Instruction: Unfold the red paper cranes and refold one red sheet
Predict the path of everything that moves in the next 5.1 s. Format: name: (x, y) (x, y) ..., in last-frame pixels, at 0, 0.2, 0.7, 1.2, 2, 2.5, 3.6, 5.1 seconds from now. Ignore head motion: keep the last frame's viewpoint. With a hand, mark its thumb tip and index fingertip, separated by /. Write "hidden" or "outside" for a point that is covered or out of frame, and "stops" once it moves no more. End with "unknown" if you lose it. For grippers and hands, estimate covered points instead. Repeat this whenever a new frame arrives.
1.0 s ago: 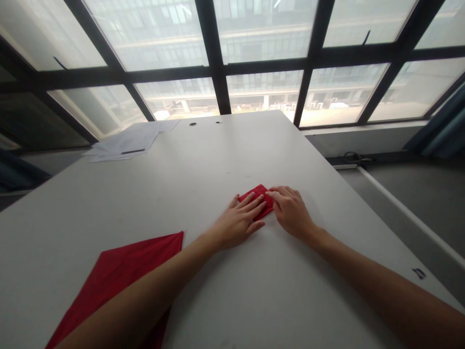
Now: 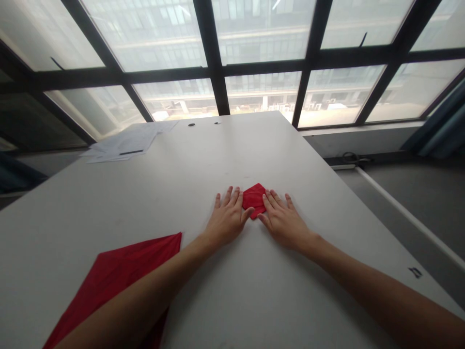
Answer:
small folded red paper: (256, 201) (258, 200) (259, 204) (260, 204) (263, 207) (263, 207) (259, 204) (262, 207)
left hand: (253, 209)/(248, 191) (256, 209)/(259, 196) (255, 213)/(258, 203) (256, 219)/(258, 204) (256, 221)/(266, 206) (258, 219)/(270, 212) (263, 229)/(273, 226) (259, 220)/(261, 197)
right hand: (259, 216)/(261, 196) (261, 214)/(262, 196) (275, 201)/(266, 197) (281, 203)/(268, 195) (269, 202)/(268, 194) (267, 201)/(265, 202) (264, 217)/(254, 200) (272, 204)/(268, 188)

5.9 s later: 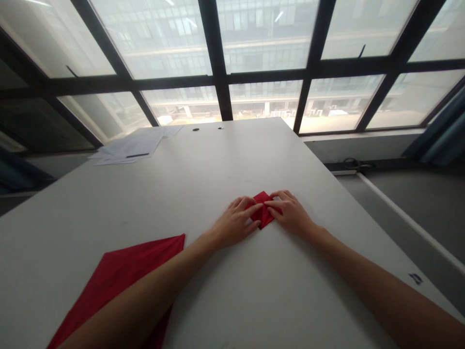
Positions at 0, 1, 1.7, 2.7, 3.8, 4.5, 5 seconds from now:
left hand: (259, 222)/(266, 207) (261, 223)/(266, 216) (256, 215)/(258, 218) (260, 220)/(271, 209) (260, 221)/(262, 215) (252, 211)/(262, 209) (257, 218)/(252, 198)
right hand: (270, 208)/(263, 205) (276, 207)/(266, 207) (285, 209)/(266, 204) (274, 202)/(270, 191) (276, 210)/(261, 202) (271, 208)/(264, 204) (267, 211)/(261, 210)

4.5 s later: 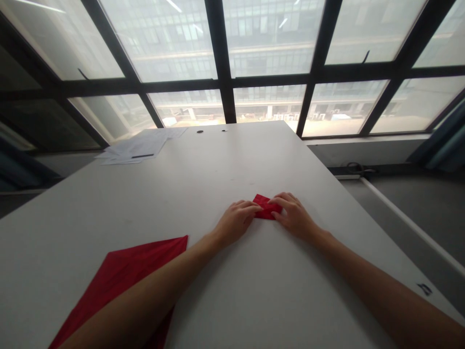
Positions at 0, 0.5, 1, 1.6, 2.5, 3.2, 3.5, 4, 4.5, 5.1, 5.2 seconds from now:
left hand: (255, 214)/(265, 212) (260, 221)/(255, 201) (263, 220)/(266, 208) (264, 223)/(268, 217) (264, 224)/(265, 215) (250, 209)/(251, 196) (260, 218)/(264, 201) (261, 220)/(264, 203) (257, 216)/(261, 199) (261, 221)/(264, 203) (261, 221)/(264, 202)
right hand: (274, 212)/(267, 207) (270, 214)/(264, 213) (269, 215)/(265, 216) (276, 205)/(275, 201) (268, 216)/(266, 219) (259, 230)/(261, 209) (260, 227)/(258, 209) (258, 228)/(261, 205) (258, 228)/(261, 206) (272, 211)/(272, 198) (271, 212)/(261, 204)

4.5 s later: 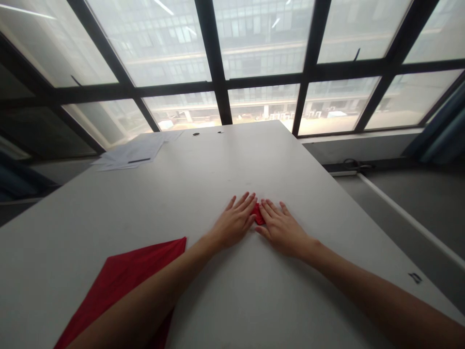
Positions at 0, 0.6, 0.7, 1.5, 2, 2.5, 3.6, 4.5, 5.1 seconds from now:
small folded red paper: (259, 213) (262, 214) (261, 214) (263, 212) (262, 210) (264, 206) (262, 213) (264, 222) (264, 224)
left hand: (254, 215)/(257, 199) (258, 220)/(261, 203) (258, 220)/(261, 201) (257, 217)/(258, 203) (253, 215)/(253, 201) (250, 209)/(250, 209) (250, 209)/(254, 210) (264, 235)/(266, 200) (267, 240)/(266, 203)
right hand: (255, 228)/(258, 205) (269, 210)/(268, 197) (267, 211)/(258, 203) (275, 205)/(268, 197) (276, 204)/(273, 203) (278, 198)/(276, 198) (275, 201)/(272, 201) (265, 224)/(259, 204) (271, 209)/(264, 198)

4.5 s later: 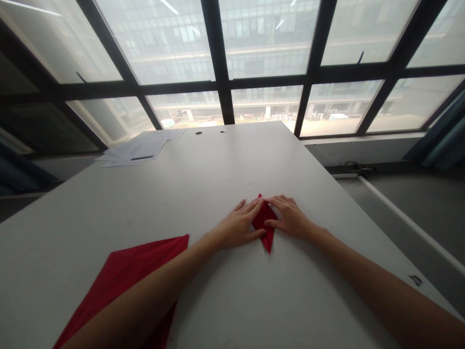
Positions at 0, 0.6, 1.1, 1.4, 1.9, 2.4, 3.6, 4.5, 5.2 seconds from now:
small folded red paper: (265, 221) (266, 223) (261, 220) (260, 221) (259, 222) (259, 222) (260, 219) (264, 209) (261, 207)
left hand: (266, 234)/(268, 200) (268, 239)/(268, 202) (257, 216)/(264, 202) (252, 210)/(255, 196) (252, 212)/(261, 200) (259, 219)/(261, 197) (256, 216)/(261, 202) (254, 212)/(260, 203) (259, 220)/(265, 200)
right hand: (267, 223)/(261, 203) (273, 209)/(266, 197) (262, 240)/(253, 205) (264, 248)/(252, 209) (262, 249)/(249, 216) (262, 249)/(248, 216) (265, 221)/(257, 207) (280, 200)/(272, 197) (257, 226)/(253, 204)

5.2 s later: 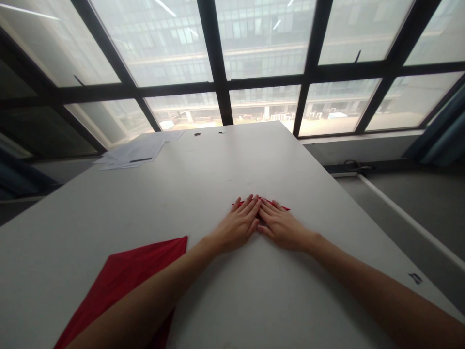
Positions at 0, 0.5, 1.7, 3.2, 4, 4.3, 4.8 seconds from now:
left hand: (258, 220)/(264, 201) (260, 225)/(261, 201) (259, 223)/(261, 202) (260, 221)/(256, 198) (256, 214)/(259, 207) (255, 213)/(258, 210) (253, 210)/(257, 209)
right hand: (256, 227)/(252, 205) (255, 226)/(257, 202) (257, 216)/(258, 195) (274, 205)/(268, 197) (272, 207)/(265, 198) (278, 211)/(263, 199) (264, 219)/(259, 205)

